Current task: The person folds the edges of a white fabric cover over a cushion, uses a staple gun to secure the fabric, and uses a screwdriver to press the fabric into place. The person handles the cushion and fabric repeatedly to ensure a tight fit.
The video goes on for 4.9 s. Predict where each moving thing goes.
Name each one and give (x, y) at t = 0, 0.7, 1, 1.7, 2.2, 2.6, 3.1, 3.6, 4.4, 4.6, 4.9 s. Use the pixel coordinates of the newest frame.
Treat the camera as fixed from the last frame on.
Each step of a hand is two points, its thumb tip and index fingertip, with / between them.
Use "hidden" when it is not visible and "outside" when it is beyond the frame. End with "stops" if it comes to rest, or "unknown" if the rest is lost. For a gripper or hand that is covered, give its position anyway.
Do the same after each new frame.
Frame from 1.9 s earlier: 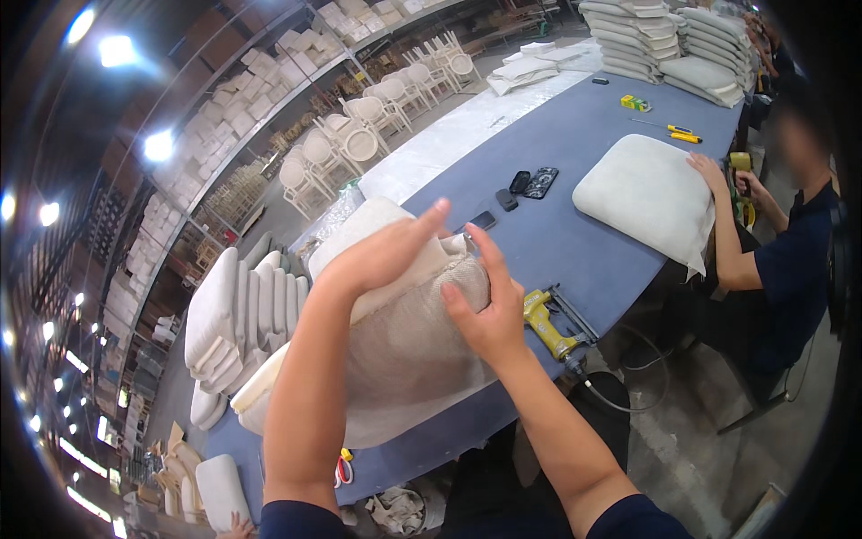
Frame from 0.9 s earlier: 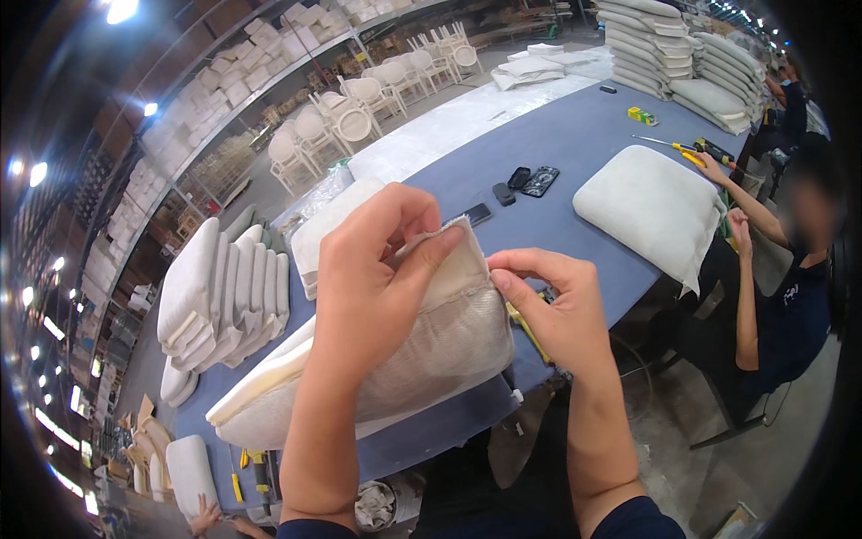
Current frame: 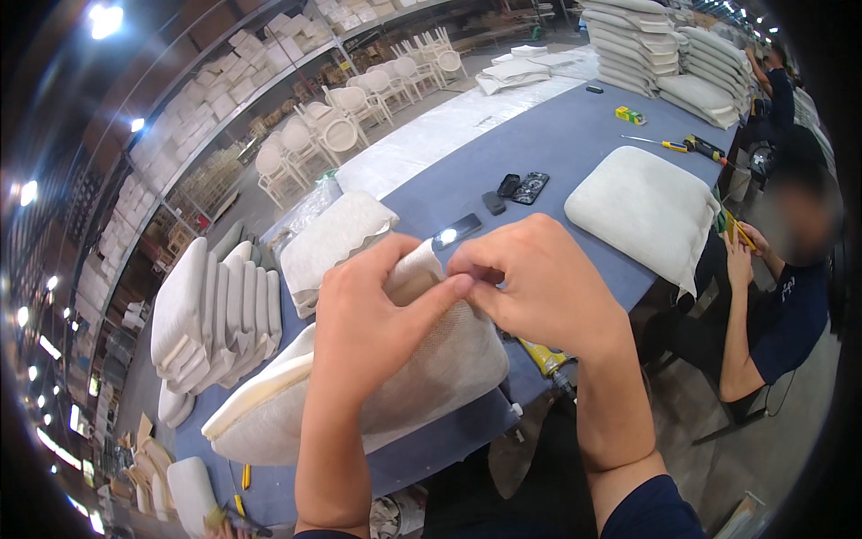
fabric-covered seat cushion: (391, 377) (398, 379) (394, 383) (403, 377) (404, 384) (406, 390) (406, 389) (417, 394) stops
left hand: (445, 279)/(418, 259) (408, 268)/(409, 255) (418, 275)/(408, 251) (425, 275)/(417, 267) (417, 322)/(419, 312) (423, 317)/(420, 312) (417, 304)/(412, 304) (421, 333)/(423, 326) (414, 325)/(416, 325) (424, 345)/(424, 341) (442, 362)/(427, 361)
right hand: (466, 283)/(465, 271) (462, 288)/(460, 277) (457, 284)/(462, 286) (462, 294)/(461, 281) (462, 354)/(454, 306) (464, 362)/(467, 311) (488, 325)/(482, 313) (481, 354)/(481, 323) (483, 334)/(482, 324) (479, 335)/(472, 324) (471, 352)/(467, 331)

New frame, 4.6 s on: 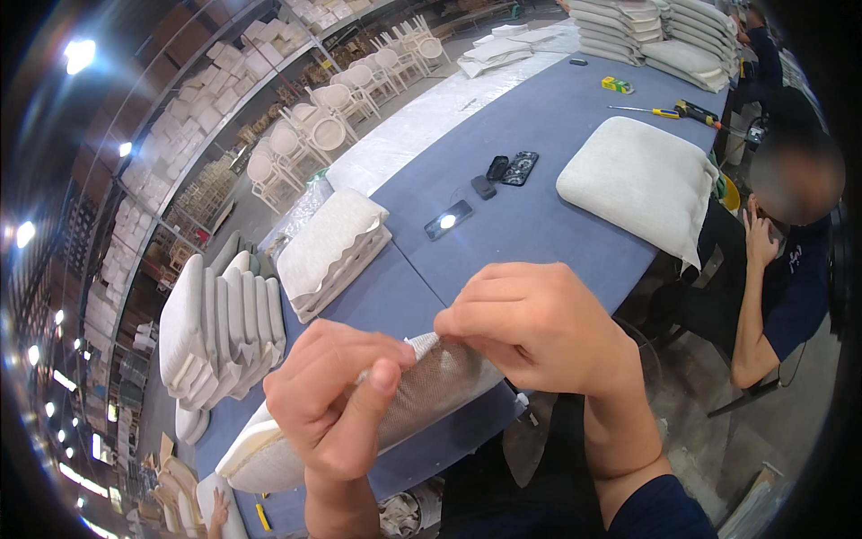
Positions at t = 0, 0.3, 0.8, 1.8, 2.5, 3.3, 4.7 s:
fabric-covered seat cushion: (397, 408) (397, 407) (353, 382) (368, 403) (360, 406) (342, 414) (365, 415)
left hand: (396, 360)/(399, 353) (415, 376)/(405, 372) (447, 405)/(431, 397) (438, 283)/(439, 309) (443, 345)/(464, 284) (414, 323)/(429, 290) (395, 348)/(389, 325)
right hand: (461, 338)/(452, 329) (452, 358)/(446, 336) (404, 347)/(404, 314) (414, 342)/(456, 257) (436, 393)/(450, 375) (380, 370)/(414, 376) (429, 351)/(420, 316)

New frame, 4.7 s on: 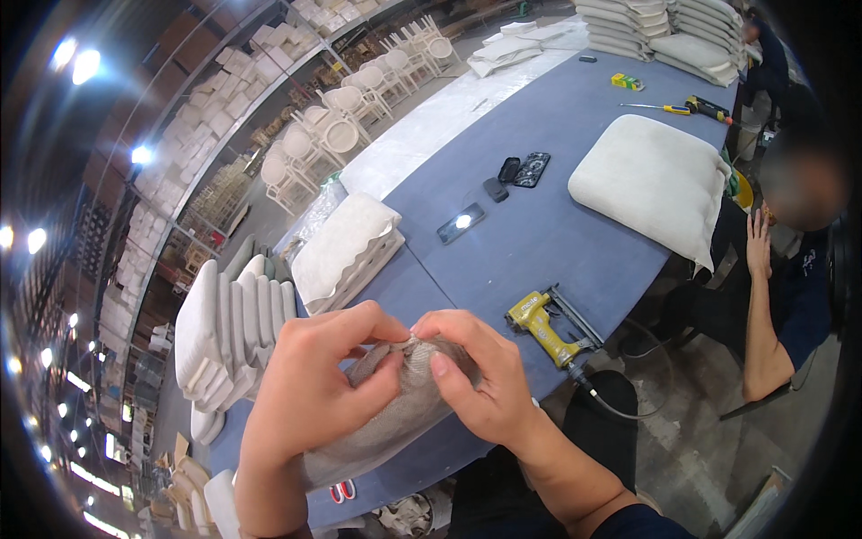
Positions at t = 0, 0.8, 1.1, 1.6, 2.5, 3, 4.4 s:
fabric-covered seat cushion: (370, 424) (392, 398) (388, 403) (389, 405) (403, 399) (400, 401) (376, 387)
left hand: (400, 361)/(395, 338) (387, 343)/(389, 329) (381, 334)/(378, 330) (420, 348)/(408, 317) (419, 349)/(425, 326) (416, 401)/(434, 355) (424, 430)/(438, 380)
right hand: (434, 363)/(425, 329) (465, 324)/(462, 316) (456, 320)/(452, 310) (456, 317)/(452, 314) (462, 332)/(450, 318) (460, 378)/(452, 327) (421, 350)/(417, 315)

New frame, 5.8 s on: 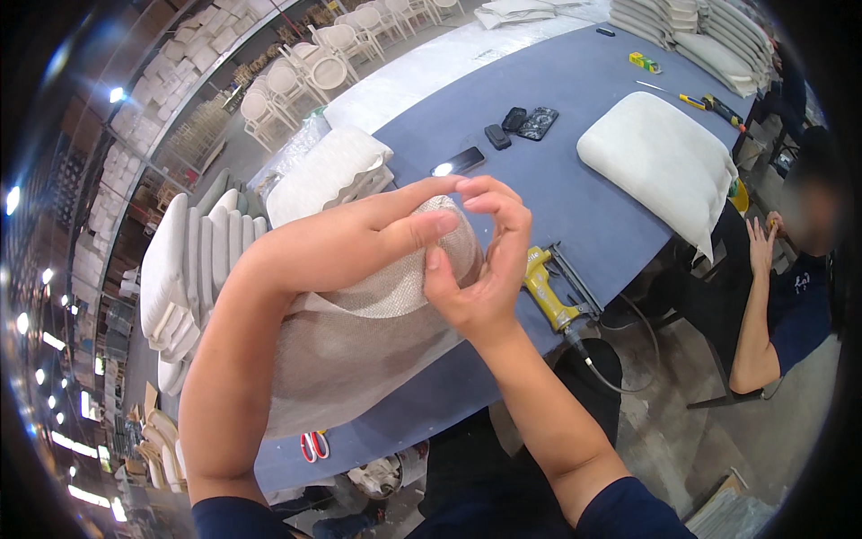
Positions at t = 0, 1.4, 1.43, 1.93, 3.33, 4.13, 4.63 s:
fabric-covered seat cushion: (353, 334) (355, 307) (356, 304) (353, 323) (351, 319) (339, 312) (337, 311)
left hand: (440, 218)/(449, 190) (436, 225)/(405, 240) (433, 226)/(403, 240) (448, 238)/(409, 246) (460, 250)/(419, 264) (446, 229)/(419, 216) (480, 229)/(487, 196)
right hand: (426, 248)/(473, 201) (406, 252)/(422, 298) (404, 252)/(421, 298) (424, 268)/(439, 317) (416, 275)/(426, 330) (435, 288)/(434, 326) (423, 403)/(426, 396)

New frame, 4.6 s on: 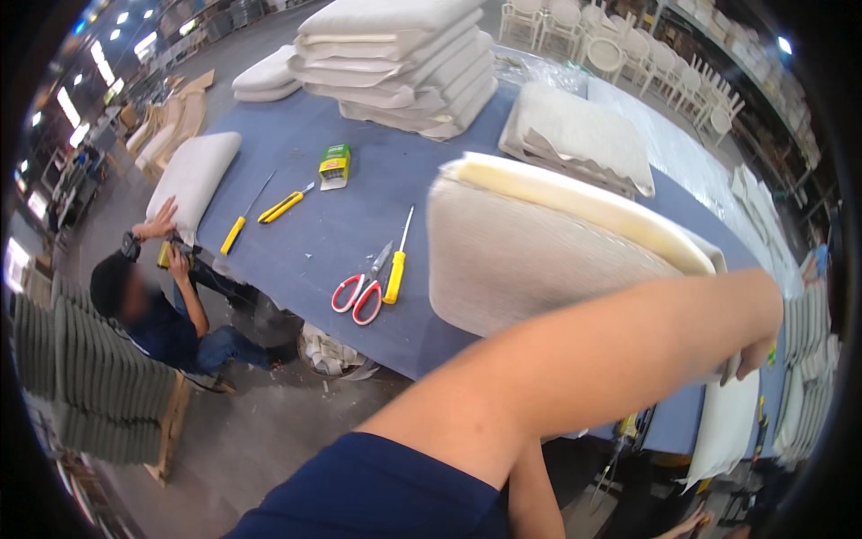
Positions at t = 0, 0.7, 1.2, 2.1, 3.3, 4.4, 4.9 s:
fabric-covered seat cushion: (559, 256) (538, 295) (627, 338) (655, 357) (669, 403) (670, 394) (658, 393)
yellow-handled screwdriver: (399, 261) (389, 263) (441, 340) (533, 466) (806, 386) (796, 412) (807, 329)
left hand: (727, 377)/(727, 355) (710, 409)/(720, 384) (729, 388)/(714, 339) (722, 389)/(704, 328) (709, 422)/(696, 375) stops
right hand: (495, 375)/(501, 372) (374, 318)/(374, 294) (397, 353)/(402, 325) (518, 491)/(509, 470) unknown

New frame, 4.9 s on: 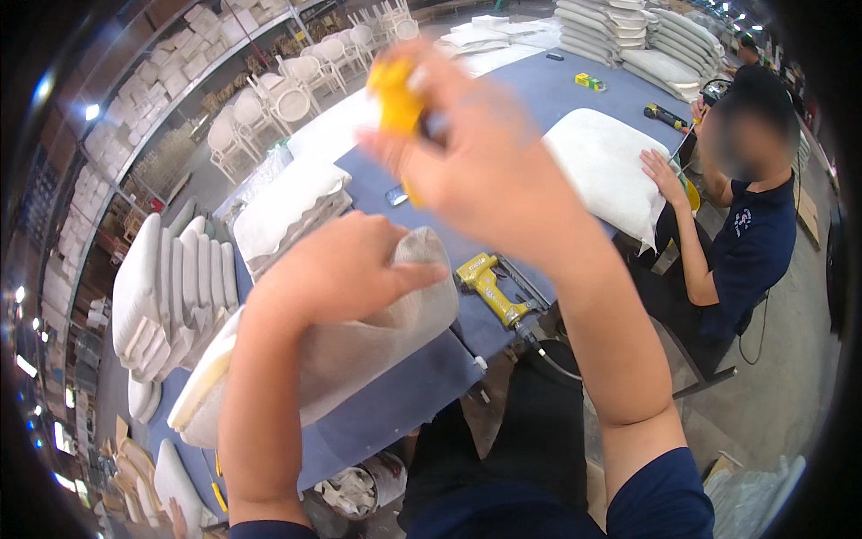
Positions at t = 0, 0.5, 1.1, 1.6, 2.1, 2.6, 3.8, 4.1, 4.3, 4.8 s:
fabric-covered seat cushion: (330, 348) (333, 338) (331, 330) (325, 333) (317, 348) (306, 377) (324, 307) (322, 315) (322, 322) (318, 324)
yellow-handled screwdriver: (393, 81) (466, 130) (560, 178) (583, 205) (535, 209) (595, 332) (512, 240) stops
left hand: (436, 273)/(389, 266) (440, 266)/(378, 264) (430, 265)/(381, 264) (429, 265)/(375, 270) (423, 261)/(380, 265) (217, 416)/(215, 352) (410, 218)/(364, 226) (409, 231)/(360, 235) (416, 238)/(369, 239) (413, 232)/(369, 228)
right hand: (376, 135)/(392, 79) (430, 133)/(446, 114) (479, 185)/(508, 162) (454, 208)/(482, 178) (453, 224)/(464, 208) (580, 351)/(589, 333) (528, 264)/(535, 242) (482, 327)/(480, 298) (482, 317)/(477, 280) (483, 305)/(489, 293)

